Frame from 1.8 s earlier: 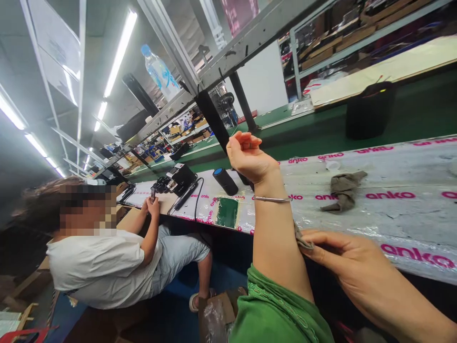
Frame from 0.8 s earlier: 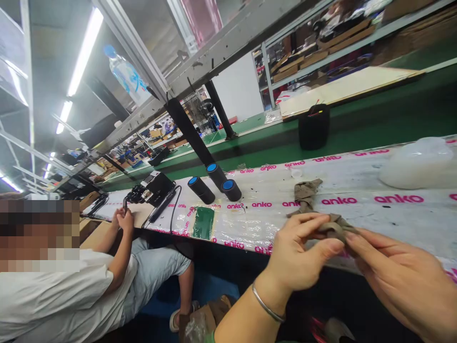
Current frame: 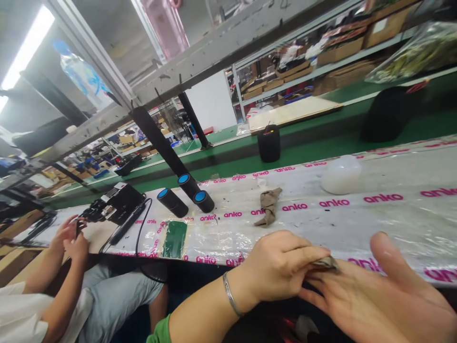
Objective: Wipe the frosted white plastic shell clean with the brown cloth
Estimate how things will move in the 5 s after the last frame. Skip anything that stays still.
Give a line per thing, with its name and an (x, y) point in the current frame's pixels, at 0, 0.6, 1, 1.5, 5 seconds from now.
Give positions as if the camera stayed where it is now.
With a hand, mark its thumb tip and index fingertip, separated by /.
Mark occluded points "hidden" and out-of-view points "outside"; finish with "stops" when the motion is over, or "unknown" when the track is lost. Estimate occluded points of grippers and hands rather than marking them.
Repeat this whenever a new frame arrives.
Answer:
brown wiping cloth: (325, 263) (361, 240) (341, 246) (355, 268) (398, 161)
left hand: (312, 256)/(329, 253) (360, 241)/(373, 232) (335, 234)/(334, 248) (362, 275)/(337, 287) (329, 173)/(306, 143)
right hand: (360, 239)/(303, 244) (337, 239)/(304, 224) (329, 227)/(313, 209) (322, 275)/(334, 195) (410, 158)/(400, 160)

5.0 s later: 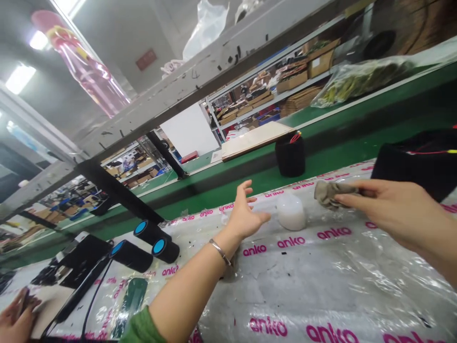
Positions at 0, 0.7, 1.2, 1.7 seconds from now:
brown wiping cloth: (331, 194) (296, 188) (303, 206) (312, 231)
left hand: (273, 214)/(251, 181) (299, 224)/(269, 181) (296, 222)/(267, 181) (288, 228)/(268, 182)
right hand: (336, 194)/(335, 191) (302, 194)/(288, 195) unknown

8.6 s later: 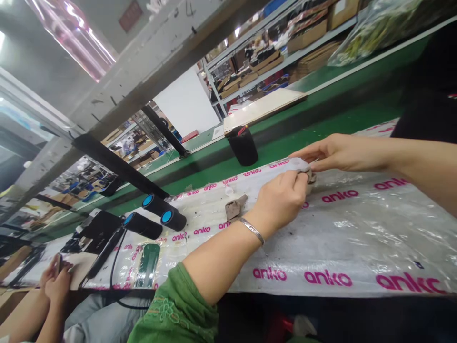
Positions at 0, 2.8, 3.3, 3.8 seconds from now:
brown wiping cloth: (308, 178) (279, 202) (277, 191) (274, 204)
frosted white plastic shell: (298, 169) (299, 188) (301, 194) (321, 190)
left hand: (302, 184)/(302, 185) (278, 196)/(280, 197) (275, 183)/(273, 184) (271, 203)/(263, 198)
right hand: (304, 170)/(288, 160) (275, 188)/(307, 179) (276, 195)/(321, 187) (314, 201)/(327, 168)

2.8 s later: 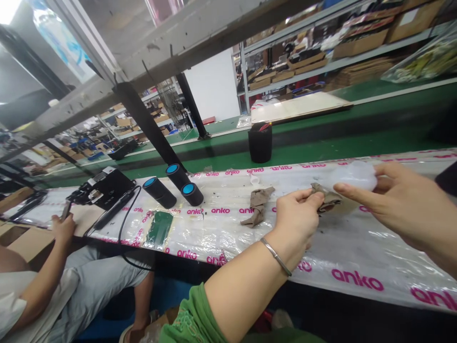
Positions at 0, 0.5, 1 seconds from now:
brown wiping cloth: (325, 198) (332, 186) (323, 199)
frosted white plastic shell: (353, 189) (359, 193) (383, 194)
left hand: (324, 192)/(328, 193) (330, 177)/(331, 177) (318, 196)/(310, 190)
right hand: (329, 183)/(359, 183) (339, 187)/(377, 193) (383, 201)/(389, 176)

